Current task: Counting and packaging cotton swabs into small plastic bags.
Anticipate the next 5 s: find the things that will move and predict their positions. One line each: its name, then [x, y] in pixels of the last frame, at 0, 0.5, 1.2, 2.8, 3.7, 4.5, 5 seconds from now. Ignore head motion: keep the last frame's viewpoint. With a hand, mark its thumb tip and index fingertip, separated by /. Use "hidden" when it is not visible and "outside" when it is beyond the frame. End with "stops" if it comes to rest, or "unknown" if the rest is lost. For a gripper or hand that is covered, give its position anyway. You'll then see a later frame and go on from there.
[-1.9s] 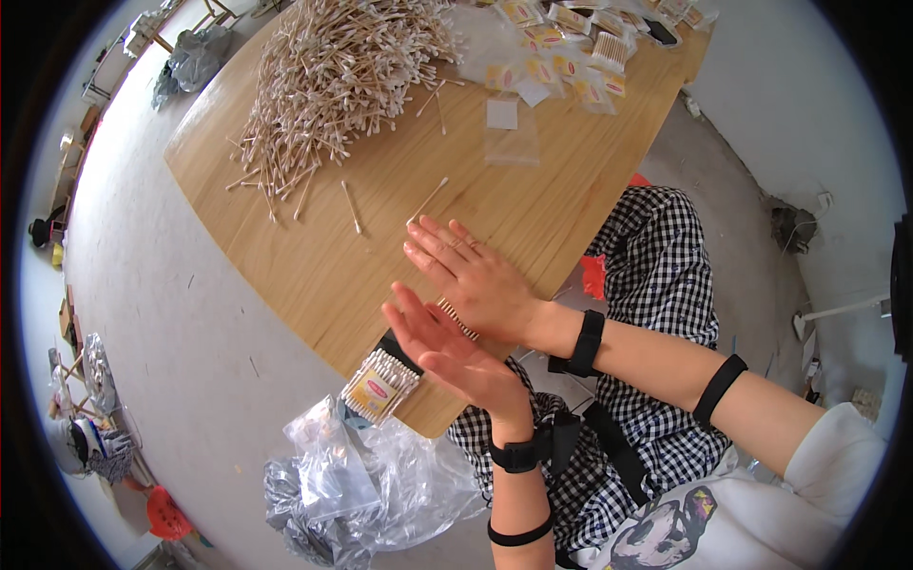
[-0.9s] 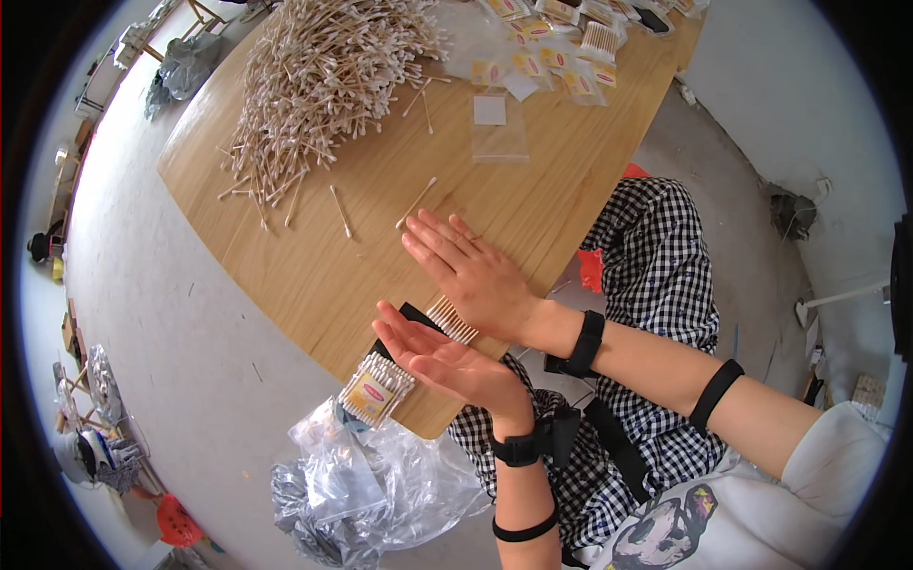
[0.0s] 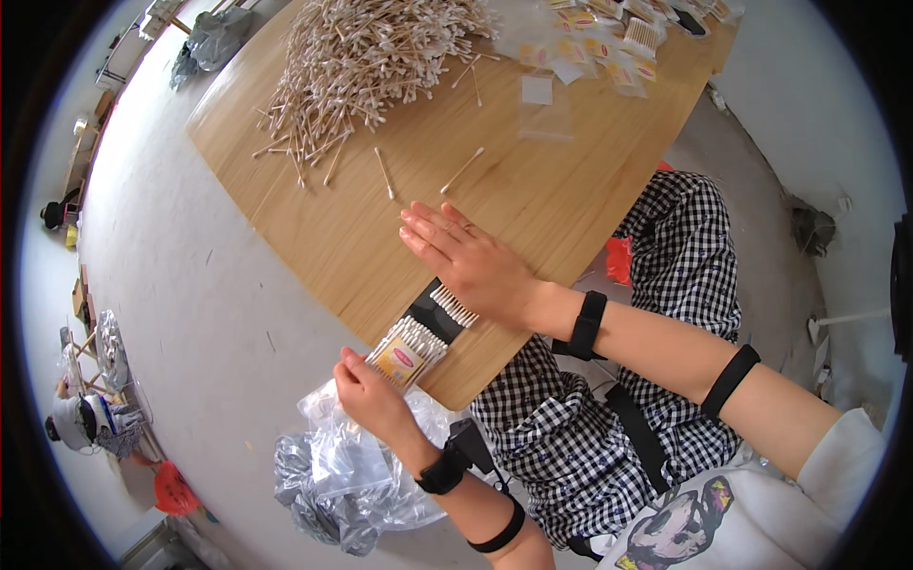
bag of cotton swabs with yellow label: [405, 355] [413, 349] [403, 354] [524, 309] [520, 288] [527, 278] [527, 283]
row of cotton swabs: [455, 304] [439, 313] hidden hidden hidden hidden hidden
left hand: [344, 351]/[361, 361] [350, 338]/[386, 348] [356, 342]/[374, 347] [520, 320]/[500, 303] [499, 289]/[506, 273] [526, 291]/[515, 268] [522, 282]/[515, 265]
right hand: [443, 266]/[405, 230] [417, 279]/[384, 245] [365, 311]/[344, 282] [554, 294]/[496, 287] [534, 270]/[502, 268] [547, 265]/[507, 265] [544, 271]/[537, 268]

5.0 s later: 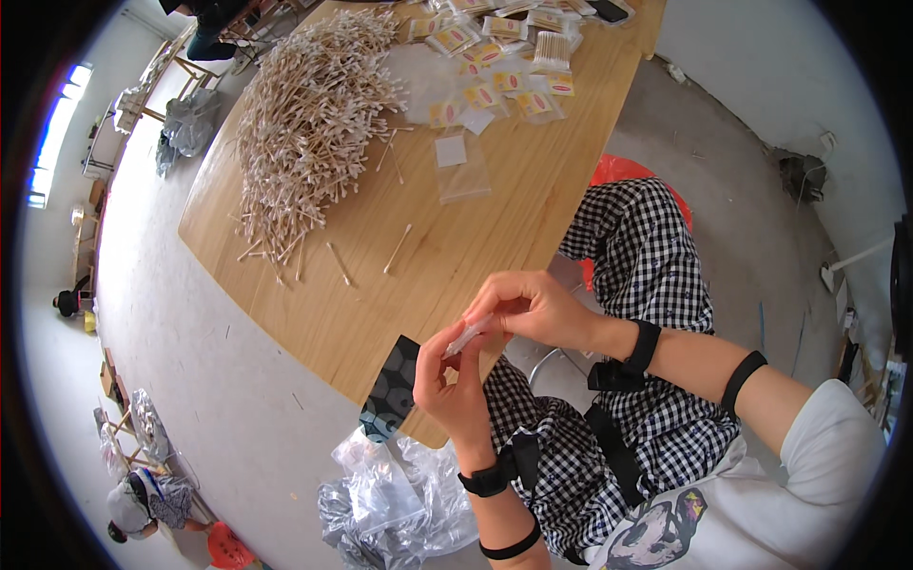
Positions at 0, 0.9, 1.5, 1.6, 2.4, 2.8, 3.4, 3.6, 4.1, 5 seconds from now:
bag of cotton swabs with yellow label: [469, 336] [471, 325] [526, 433] [553, 451] [566, 473] [539, 449] [549, 343] [518, 130] hidden hidden
left hand: [467, 336]/[456, 322] [452, 337]/[454, 321] [526, 425]/[519, 430] [539, 447]/[530, 456] [544, 482]/[537, 490] [533, 462]/[525, 450] [511, 395]/[511, 377] [515, 403]/[516, 390] [528, 407]/[523, 404] [527, 411]/[524, 404]
right hand: [482, 324]/[473, 324] [474, 314]/[471, 310] [537, 417]/[532, 416] [550, 444]/[542, 442] [585, 457]/[579, 448] [553, 451]/[532, 442] [558, 307]/[553, 309] [547, 112]/[548, 118] [497, 113]/[481, 105] [460, 85]/[462, 81]

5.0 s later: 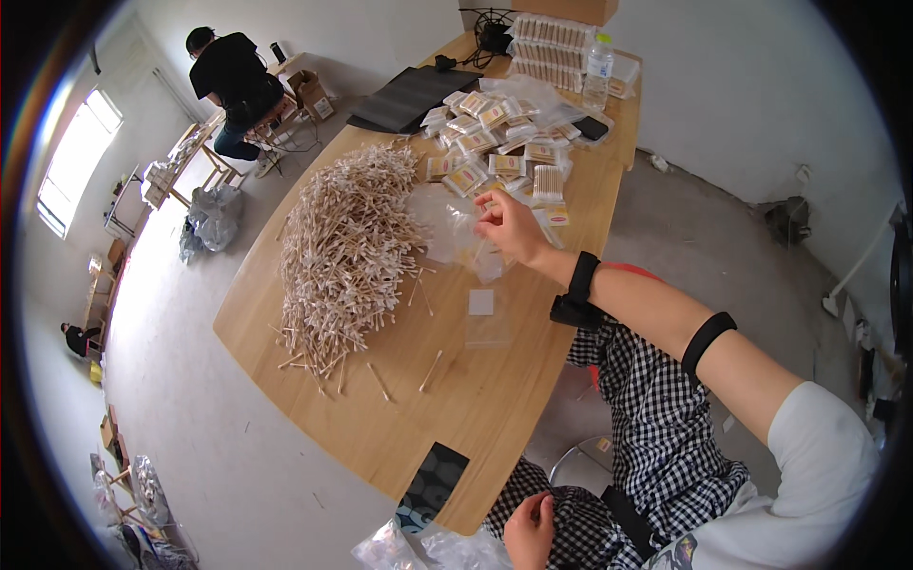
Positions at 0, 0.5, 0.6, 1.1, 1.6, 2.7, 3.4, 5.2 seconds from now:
empty clear plastic bag: [459, 221] [460, 223] [460, 224] [480, 390] [529, 502] [521, 529] [549, 536] [411, 538]
clear bag with white label: [489, 264] [532, 281] stops
left hand: [549, 500]/[545, 495] [549, 498]/[546, 493] [549, 497]/[545, 494] [540, 484]/[524, 469] [535, 514]/[542, 504] [547, 526]/[553, 537] [582, 527]/[530, 523] [429, 529]/[405, 531]
right hand: [475, 226]/[477, 221] [477, 230]/[479, 226] [482, 227]/[484, 225] [513, 369]/[511, 369] [550, 488]/[552, 476] [556, 523]/[549, 519] [548, 522]/[542, 515] [575, 529]/[538, 533]

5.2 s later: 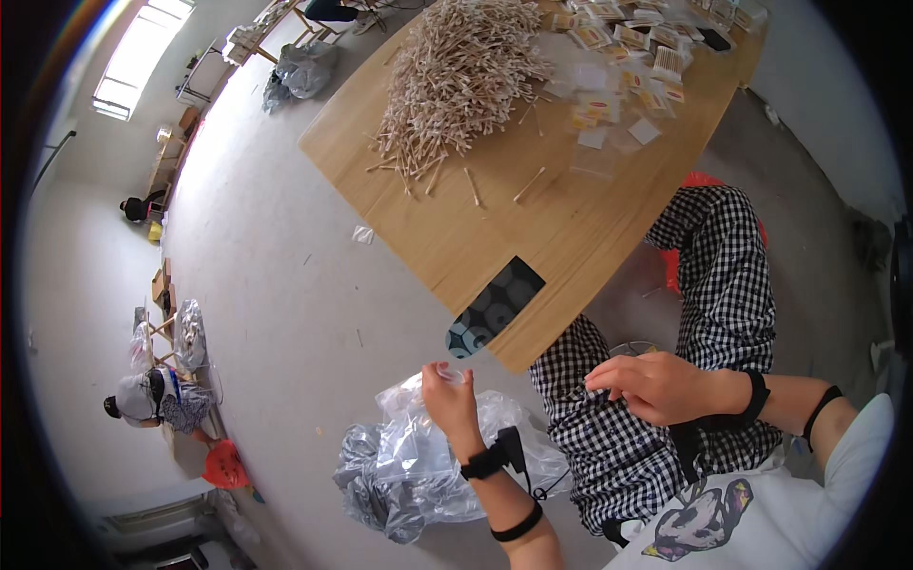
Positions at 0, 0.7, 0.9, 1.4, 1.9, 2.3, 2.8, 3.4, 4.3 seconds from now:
empty clear plastic bag: [451, 375] [472, 334] [473, 333] [482, 324] [465, 335] [472, 334] stops
small bunch of cotton swabs: hidden hidden hidden hidden hidden hidden [502, 122] [533, 180] [541, 253]
left hand: [471, 371]/[447, 367] [479, 350]/[443, 302] [483, 351]/[447, 297] [498, 340]/[455, 286] [530, 328]/[465, 307] [540, 290]/[503, 270] [563, 286]/[546, 266] [560, 285]/[549, 266] [565, 268]/[512, 231]
right hand: [627, 400]/[594, 386] [632, 390]/[599, 375] [632, 387]/[599, 372] [630, 386]/[596, 373] [627, 364]/[597, 346] [576, 207]/[538, 190] [518, 157]/[501, 138] [557, 214]/[547, 182] [560, 254]/[542, 241]

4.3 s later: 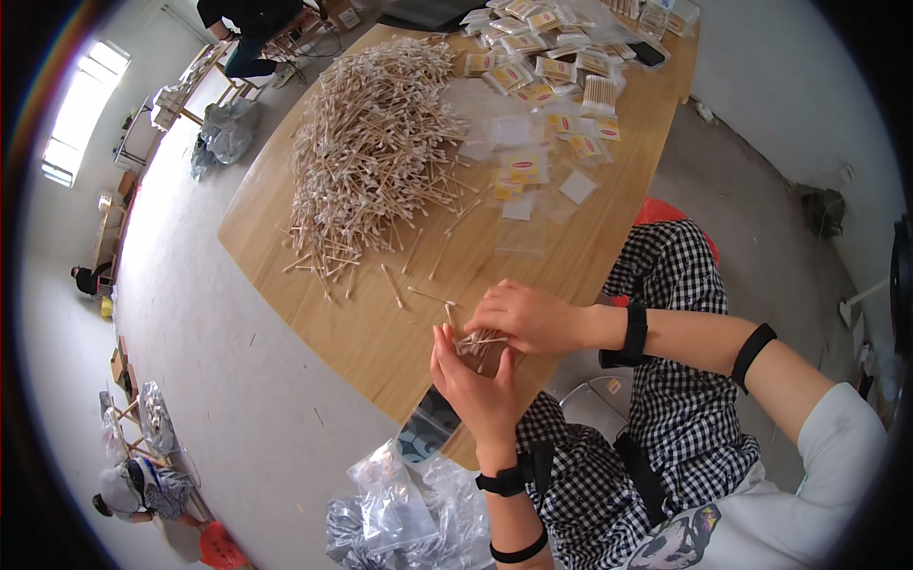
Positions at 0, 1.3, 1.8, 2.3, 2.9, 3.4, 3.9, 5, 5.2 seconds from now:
small bunch of cotton swabs: [475, 343] [495, 324] [496, 327] [501, 353] [501, 336] [529, 357] [482, 337] [474, 345] [470, 348]
single cotton swab: [429, 296] [429, 296] [429, 296] [429, 296] [429, 296] [456, 277] [454, 252] stops
left hand: [503, 352]/[440, 328] [487, 352]/[481, 346] [483, 361]/[480, 359] [488, 377]/[485, 378] [540, 342]/[471, 324] [572, 357]/[494, 343] [515, 343]/[444, 326] [454, 356]/[450, 343] [440, 346]/[437, 337]
right hand: [496, 339]/[475, 329] [514, 316]/[503, 306] [526, 300]/[519, 300] [514, 288]/[513, 286] [529, 305]/[512, 296] [489, 304]/[467, 295] [506, 295]/[486, 286] stops

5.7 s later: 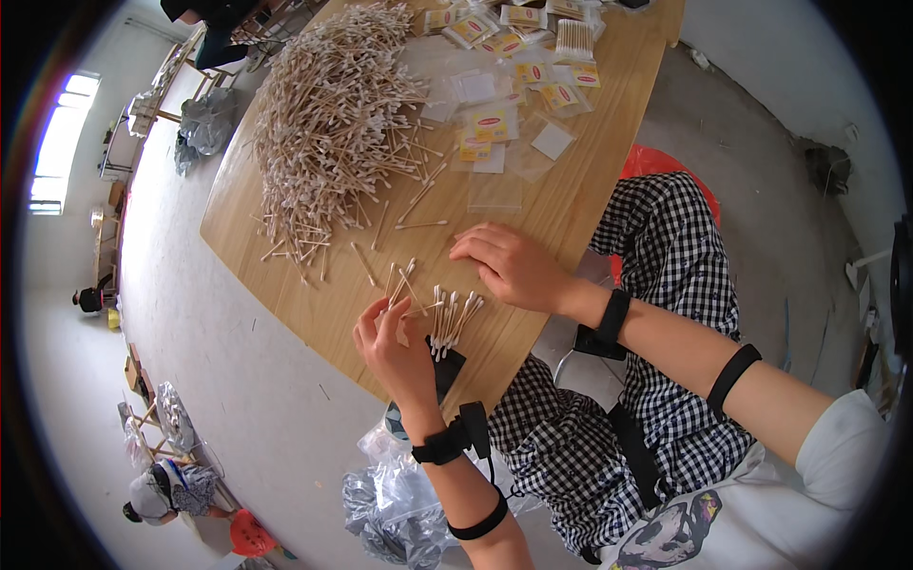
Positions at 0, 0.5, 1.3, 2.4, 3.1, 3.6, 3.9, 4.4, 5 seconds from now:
small bunch of cotton swabs: [451, 322] [451, 322] [451, 322] [460, 307] [459, 316] [446, 302] [449, 307] [454, 315] [457, 314]
left hand: [407, 321]/[407, 305] [416, 322]/[415, 304] [412, 308]/[406, 296] [511, 304]/[430, 304] [508, 323]/[421, 306] [505, 306]/[416, 297] unknown

